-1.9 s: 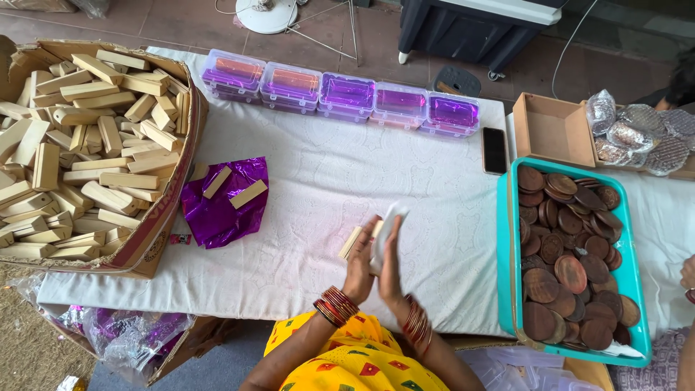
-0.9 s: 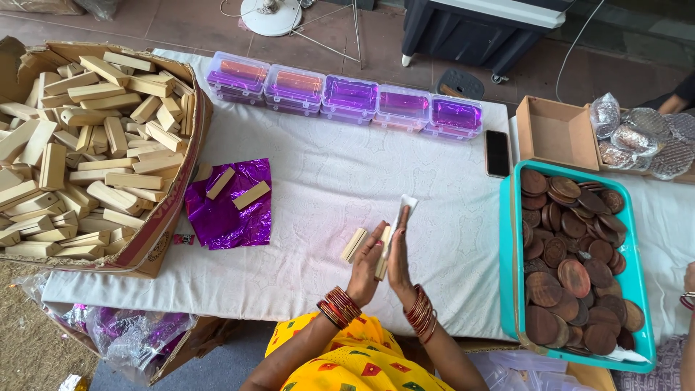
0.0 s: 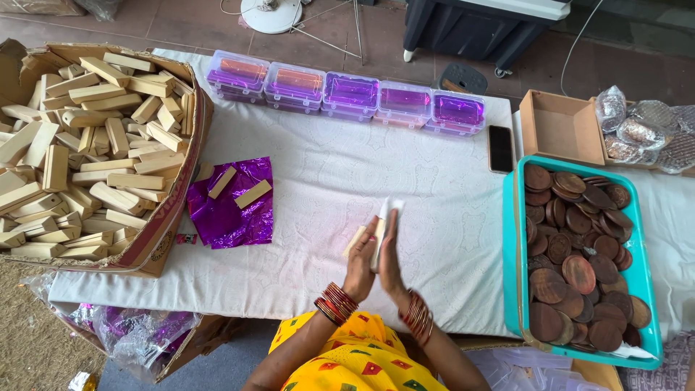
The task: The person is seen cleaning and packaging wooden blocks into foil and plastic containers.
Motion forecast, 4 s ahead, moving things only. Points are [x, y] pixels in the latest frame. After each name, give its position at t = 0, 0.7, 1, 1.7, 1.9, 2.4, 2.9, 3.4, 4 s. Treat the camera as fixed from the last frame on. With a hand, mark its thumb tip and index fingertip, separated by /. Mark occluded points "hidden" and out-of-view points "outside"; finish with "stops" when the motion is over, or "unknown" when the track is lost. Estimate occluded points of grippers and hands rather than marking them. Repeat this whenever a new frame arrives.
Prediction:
white tissue: [387, 220] [402, 223] [379, 229] [401, 220] [378, 233] [374, 234] [375, 234] [371, 238] [358, 245]
left hand: [371, 239]/[375, 219] [383, 245]/[384, 224] [369, 236]/[370, 218] [379, 245]/[382, 228] [368, 240]/[371, 222] [366, 242]/[371, 227] [366, 246]/[371, 231] [364, 248]/[369, 236] [359, 247]/[364, 236]
right hand: [387, 245]/[394, 215] [401, 238]/[408, 212] [376, 266]/[382, 235] [396, 242]/[405, 213] [382, 261]/[392, 230] [382, 258]/[386, 227] [387, 255]/[387, 226] [382, 254]/[385, 226] [374, 267]/[376, 237]

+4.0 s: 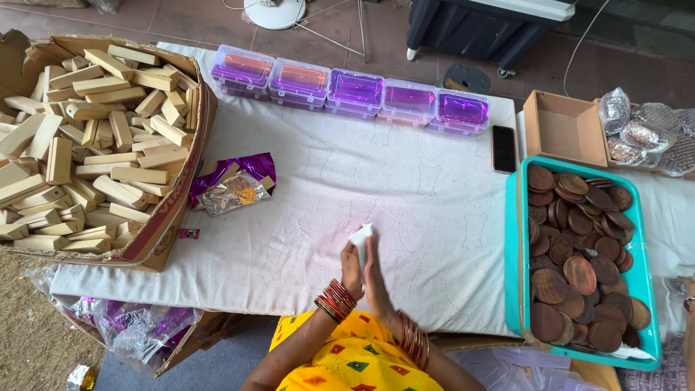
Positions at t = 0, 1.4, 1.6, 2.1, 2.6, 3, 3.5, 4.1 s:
white tissue: [361, 241] [371, 242] [357, 248] [353, 254] [357, 244] [371, 236] [370, 236] [360, 237]
right hand: [376, 264]/[378, 234] [383, 245]/[389, 222] [371, 260]/[376, 235] [367, 259]/[372, 231] [370, 258]/[375, 225] [379, 243]/[384, 213] [372, 249]/[373, 218] [371, 252]/[379, 220]

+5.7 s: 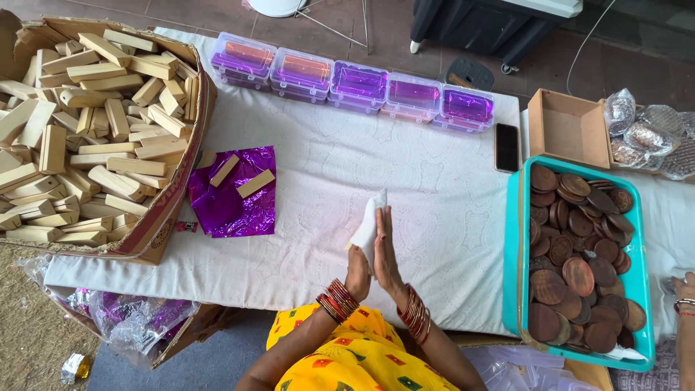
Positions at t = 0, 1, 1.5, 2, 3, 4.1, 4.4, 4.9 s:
white tissue: [368, 228] [375, 227] [370, 230] [364, 233] [355, 240] [352, 238] [391, 222] [377, 228]
left hand: [360, 234]/[367, 221] [363, 239]/[373, 222] [365, 237]/[371, 222] [371, 238]/[370, 217] [370, 245]/[365, 219] [365, 238]/[362, 217] [368, 236]/[376, 226] [371, 242]/[382, 230]
right hand: [379, 241]/[381, 212] [390, 243]/[396, 209] [386, 247]/[391, 214] [380, 254]/[384, 219] [369, 273]/[370, 233] [366, 269]/[365, 233] [390, 242]/[390, 218] [392, 240]/[391, 209]

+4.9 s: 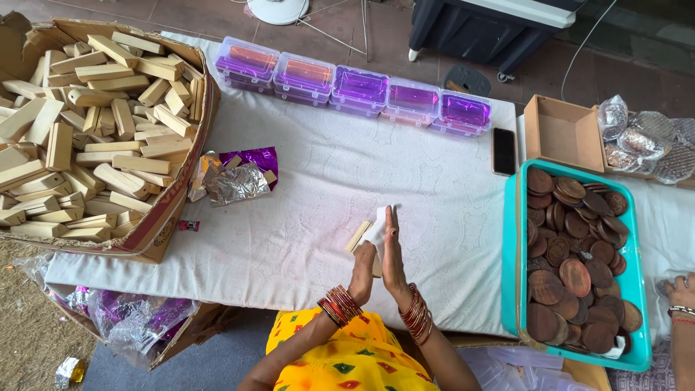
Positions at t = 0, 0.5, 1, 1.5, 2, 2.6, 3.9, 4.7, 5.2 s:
pale wooden block: [376, 261] [373, 265] [371, 269] [369, 272] [363, 264] [357, 255] stops
white tissue: [376, 228] [373, 229] [362, 232] [355, 246] [392, 261] [392, 260] [280, 222] [292, 237] [339, 255]
purple and silver foil sheet: [239, 178] [239, 178] [239, 178] [239, 178] [239, 178] [143, 124] [175, 113] [197, 169] [293, 176]
left hand: [370, 243]/[381, 232] [374, 245]/[382, 238] [367, 239]/[373, 230] [373, 261]/[376, 261] [362, 271]/[376, 261] [245, 196]/[247, 159] [239, 180]/[241, 170] [237, 175]/[241, 170] [262, 180]/[260, 173]
right hand: [390, 240]/[389, 210] [383, 245]/[390, 219] [368, 252]/[376, 225] [384, 237]/[374, 234] [404, 269]/[403, 265] [407, 265]/[404, 259] [272, 204]/[274, 195] [286, 228]/[280, 226] [346, 239]/[345, 236]

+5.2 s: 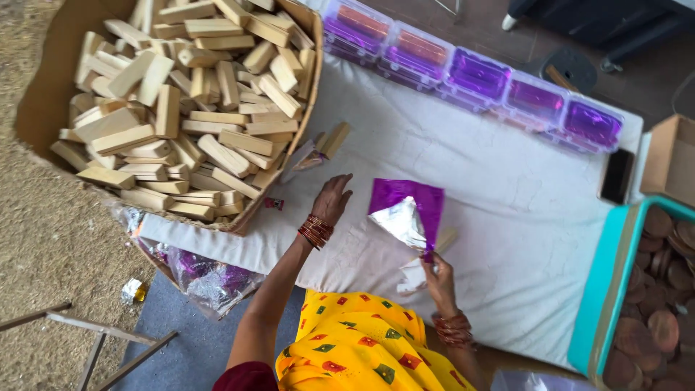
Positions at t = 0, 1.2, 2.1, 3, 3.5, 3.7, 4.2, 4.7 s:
pale wooden block: [429, 277] [429, 277] hidden [508, 276] [500, 278] stops
pale wooden block: [445, 239] [445, 239] [445, 239] [518, 266] stops
white tissue: [413, 276] hidden hidden [493, 307] [475, 301] [471, 302] [402, 252] [331, 147]
purple and silver foil sheet: [406, 214] [443, 256] [412, 248] [397, 246] [394, 247] [422, 258] [441, 266] [437, 277]
left hand: [347, 185]/[344, 175] [411, 248]/[413, 242] [388, 236]/[371, 215] [427, 279]/[428, 257] [373, 260]/[364, 232] [392, 265]/[390, 238] [411, 272]/[414, 252] [418, 278]/[418, 251]
right hand: [421, 260]/[419, 255] [444, 313]/[428, 298] [430, 294]/[433, 271] [502, 282]/[515, 271] [488, 294]/[498, 274] [488, 291]/[494, 273] [412, 249]/[396, 236] [384, 187]/[376, 165]

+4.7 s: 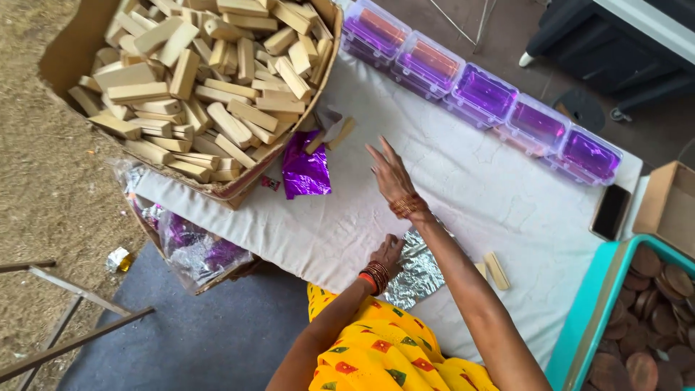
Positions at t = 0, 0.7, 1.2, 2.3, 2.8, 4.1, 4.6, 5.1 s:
pale wooden block: [480, 273] [481, 278] [449, 247] [436, 253] [434, 248] [431, 255] stops
pale wooden block: [496, 270] [496, 270] [496, 270] [496, 270] [493, 266] [452, 245] [441, 244] [438, 249]
purple and silver foil sheet: [418, 266] [430, 265] [423, 269] [420, 271] [425, 251] [421, 254] [424, 254] [431, 255]
left hand: [401, 269]/[404, 242] [410, 279]/[405, 252] [394, 284]/[395, 263] [413, 252]/[423, 240] [412, 245]/[423, 238] [409, 250]/[427, 241] [400, 250]/[424, 239] [399, 249]/[419, 224]
right hand: [375, 168]/[369, 145] [467, 287]/[486, 271] [451, 256]/[459, 241] [436, 267]/[446, 245] [486, 281]/[509, 267] [451, 256]/[454, 242] [440, 251]/[444, 242] [445, 257]/[448, 244]

